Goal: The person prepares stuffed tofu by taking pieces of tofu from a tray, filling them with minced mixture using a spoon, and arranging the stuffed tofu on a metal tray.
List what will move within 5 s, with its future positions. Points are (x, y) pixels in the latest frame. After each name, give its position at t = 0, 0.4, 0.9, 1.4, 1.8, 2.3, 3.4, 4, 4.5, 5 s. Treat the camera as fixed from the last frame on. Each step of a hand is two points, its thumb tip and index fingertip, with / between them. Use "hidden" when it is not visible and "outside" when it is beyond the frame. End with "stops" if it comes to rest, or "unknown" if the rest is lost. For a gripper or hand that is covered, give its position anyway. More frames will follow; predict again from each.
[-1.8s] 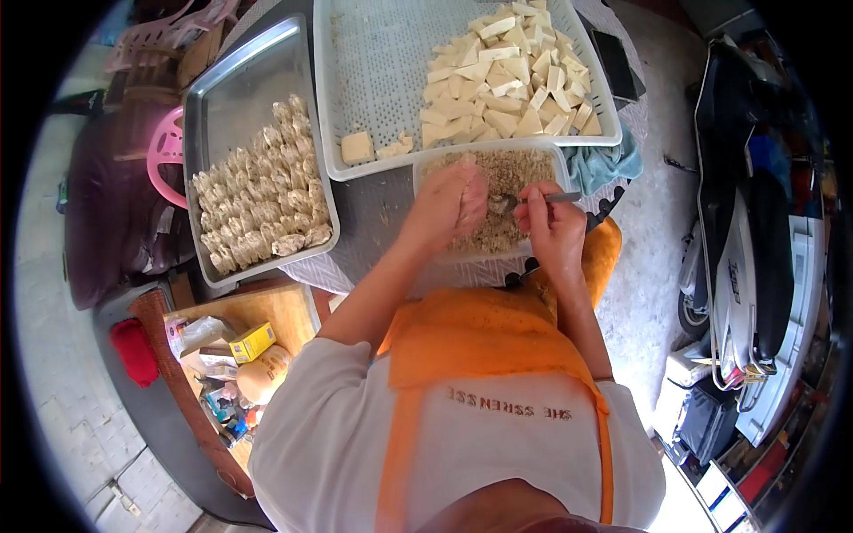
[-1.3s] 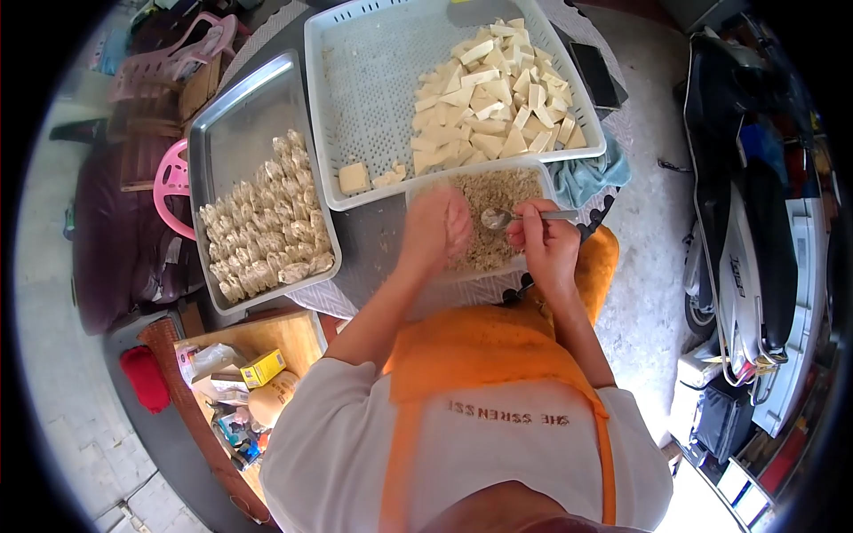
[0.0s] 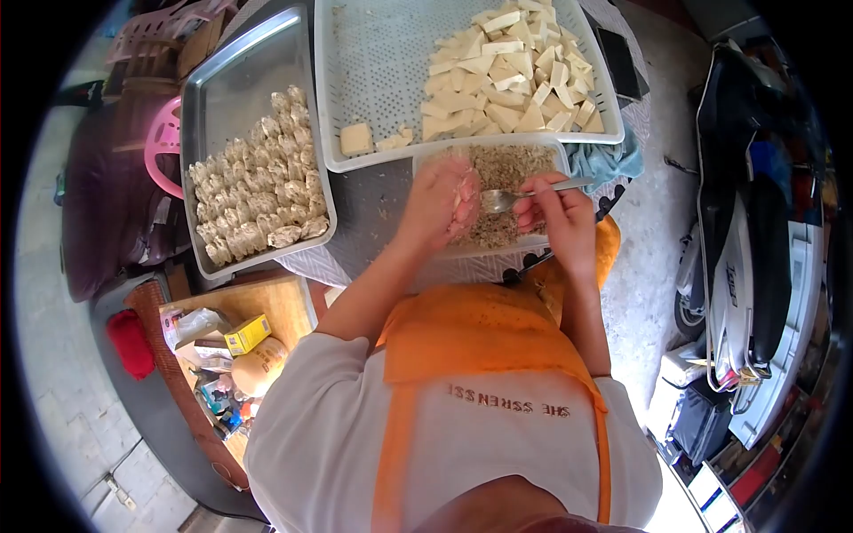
metal spoon: (536, 192) (563, 193) (569, 201) (544, 191) (542, 193) (542, 195) (546, 203) (551, 184) stops
stuffed tofu piece: (461, 195) (476, 189) (477, 190) (481, 186) (476, 185) (473, 190) (486, 186) (473, 182) (472, 187) (469, 192)
left hand: (462, 159)/(464, 191) (481, 167)/(506, 172) (482, 180)/(497, 178) (482, 168)/(486, 195) (473, 162)/(474, 201) (469, 149)/(501, 167) (485, 167)/(497, 165) (481, 159)/(494, 169) (474, 165)/(483, 196) (468, 158)/(486, 177)
right hand: (540, 183)/(526, 189) (579, 181)/(562, 184) (575, 188)/(558, 193) (542, 185)/(537, 197) (537, 187)/(538, 200) (534, 187)/(535, 196) (537, 194)/(525, 201) (553, 178)/(542, 189) (545, 181)/(539, 199) (544, 183)/(540, 195)

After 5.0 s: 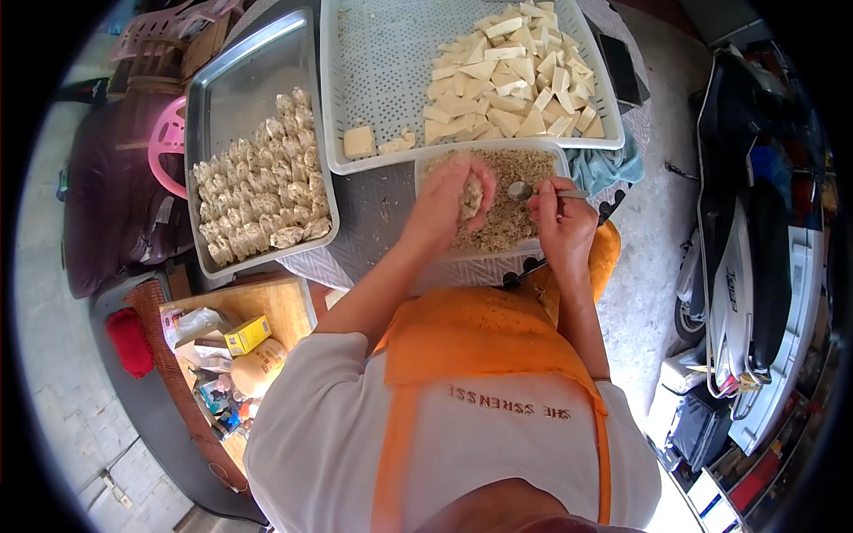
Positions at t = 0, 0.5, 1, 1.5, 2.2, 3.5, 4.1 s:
metal spoon: (546, 192) (543, 195) (542, 193) (542, 193) (543, 194) (514, 224) (530, 180)
stuffed tofu piece: (471, 195) (378, 135) (267, 107) stops
stuffed tofu piece: hidden hidden hidden hidden (452, 74) (490, 188) (467, 172)
left hand: (469, 161)/(487, 180) (400, 109)/(399, 135) (265, 93)/(267, 88) (268, 89)/(274, 94) (452, 83)/(447, 65) (489, 191)/(512, 177) (472, 179)/(485, 162)
right hand: (545, 186)/(540, 199) (544, 189)/(540, 210) (542, 186)/(539, 198) (544, 187)/(540, 206) (541, 189)/(542, 199) (509, 212)/(504, 206) (523, 176)/(514, 186)

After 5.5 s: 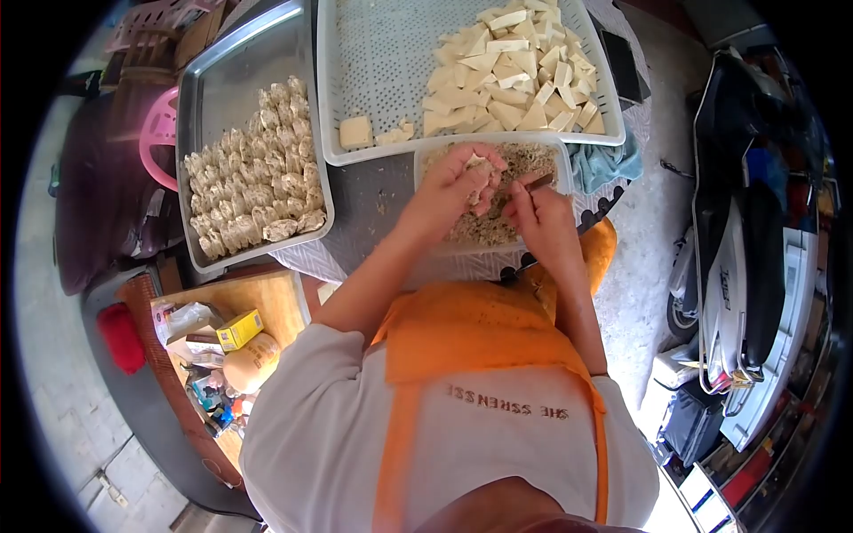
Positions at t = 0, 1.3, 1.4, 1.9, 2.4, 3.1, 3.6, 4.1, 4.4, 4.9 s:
metal spoon: (522, 191) (522, 197) (511, 200) (559, 187) (545, 192) (544, 194) (546, 200) (566, 187) (547, 188) (544, 192)
stuffed tofu piece: (477, 177) (474, 180) (472, 178) (469, 186) (480, 177) (473, 191) (487, 192) (479, 174) (486, 178) (476, 184)
left hand: (488, 171)/(499, 164) (461, 146)/(487, 157) (457, 147)/(484, 161) (461, 151)/(482, 165) (483, 161)/(477, 198) (468, 144)/(495, 185) (480, 146)/(489, 162) (499, 179)/(504, 162) (485, 165)/(490, 184) (478, 161)/(487, 201)
right hand: (522, 187)/(522, 198) (513, 190)/(506, 190) (506, 190)/(501, 190) (569, 179)/(550, 181) (543, 186)/(536, 189) (539, 188)/(534, 204) (536, 195)/(523, 200) (575, 179)/(559, 180) (548, 181)/(536, 191) (542, 186)/(535, 201)

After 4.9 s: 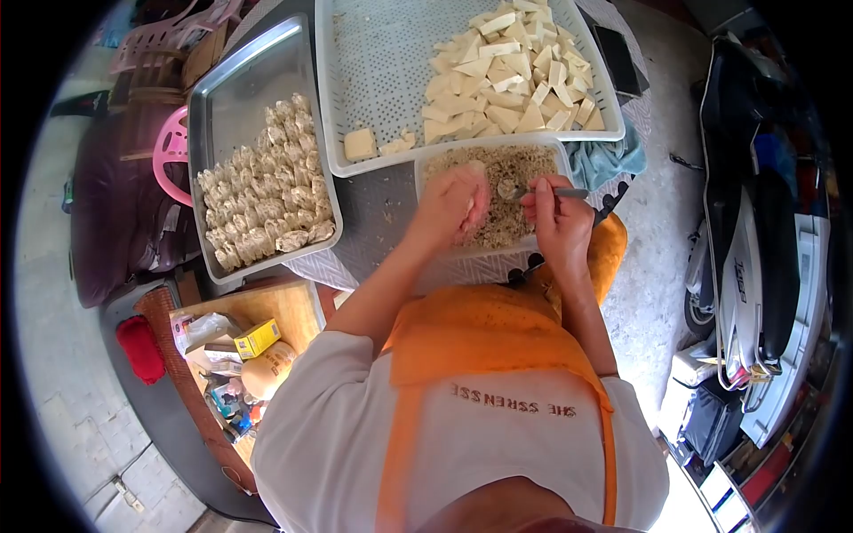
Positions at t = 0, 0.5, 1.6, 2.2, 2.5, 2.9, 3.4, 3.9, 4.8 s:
metal spoon: (542, 192) (545, 194) (537, 193) (537, 194) (536, 193) (537, 194) (536, 195) (537, 201) (562, 218)
stuffed tofu piece: (473, 188) (472, 191) (275, 103) (256, 127) stops
stuffed tofu piece: hidden hidden hidden hidden hidden (467, 54) (485, 67) (454, 70) (487, 180)
left hand: (474, 165)/(485, 204) (478, 161)/(499, 177) (271, 82)/(297, 93) (256, 108)/(263, 113) (276, 70)/(272, 73) (461, 51)/(454, 48) (474, 74)/(480, 53) (463, 85)/(461, 62) (482, 181)/(497, 159)
right hand: (539, 186)/(534, 201) (540, 185)/(533, 204) (537, 187)/(532, 198) (535, 187)/(531, 204) (534, 188)/(533, 201) (536, 190)/(535, 204) (533, 191)/(535, 206) (528, 199)/(536, 206) (547, 206)/(541, 214)

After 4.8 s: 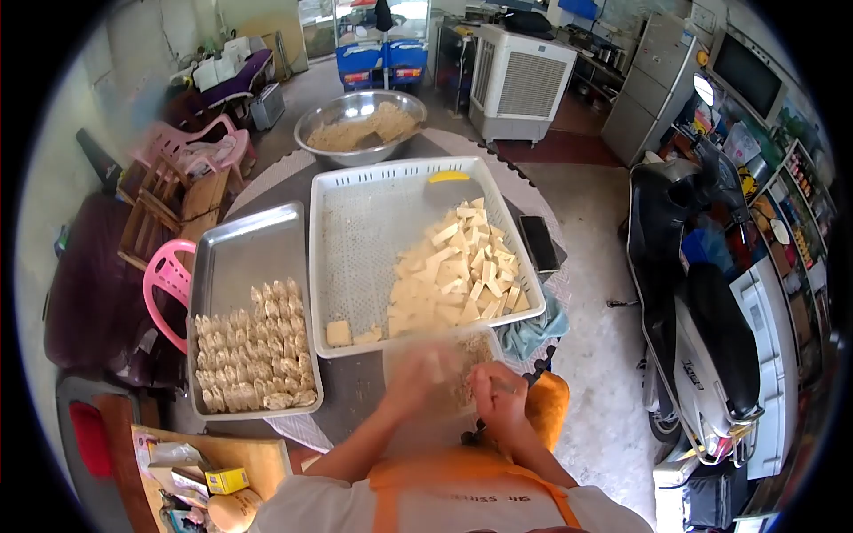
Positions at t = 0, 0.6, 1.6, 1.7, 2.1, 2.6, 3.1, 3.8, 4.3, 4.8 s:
metal spoon: (490, 381) (465, 385) (480, 357) (488, 359) (468, 368) (466, 370) (499, 366) (492, 363) (483, 370) (481, 372)
stuffed tofu piece: (437, 362) (433, 363) (419, 358) (424, 360) (434, 369) (433, 369) (430, 373) (428, 376) (431, 375) (420, 375)
left hand: (433, 364)/(443, 347) (430, 365)/(441, 348) (421, 357)/(430, 343) (424, 361)/(434, 346) (430, 375)/(447, 353) (433, 366)/(440, 357) (438, 366)/(448, 368) (424, 353)/(441, 359) (432, 359)/(432, 387) (415, 341)/(425, 374)
right hand: (478, 374)/(475, 381) (457, 379)/(455, 378) (481, 348)/(470, 358) (491, 348)/(479, 356) (462, 362)/(459, 370) (460, 357)/(460, 359) (497, 355)/(493, 368) (502, 354)/(488, 360) (487, 362)/(476, 369) (484, 362)/(476, 370)

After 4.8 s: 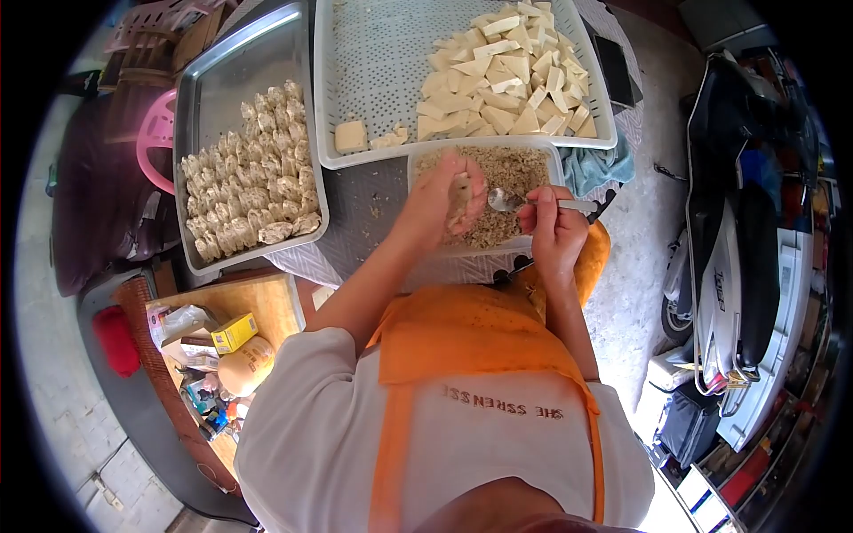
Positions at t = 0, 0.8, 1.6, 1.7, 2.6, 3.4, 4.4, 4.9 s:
metal spoon: (540, 203) (561, 191) (564, 221) (582, 205) (521, 205) (554, 199) (561, 197) (521, 205)
left hand: (457, 146)/(467, 195) (484, 172)/(498, 188) (478, 171)/(484, 184) (476, 170)/(485, 185) (452, 152)/(489, 178) (469, 166)/(464, 208) (454, 152)/(480, 167) (454, 159)/(478, 186)
right hand: (546, 191)/(532, 198) (582, 186)/(558, 185) (564, 205)/(550, 207) (589, 198)/(571, 200) (524, 197)/(509, 201) (563, 190)/(547, 191) (584, 192)/(562, 191) (519, 197)/(510, 195)

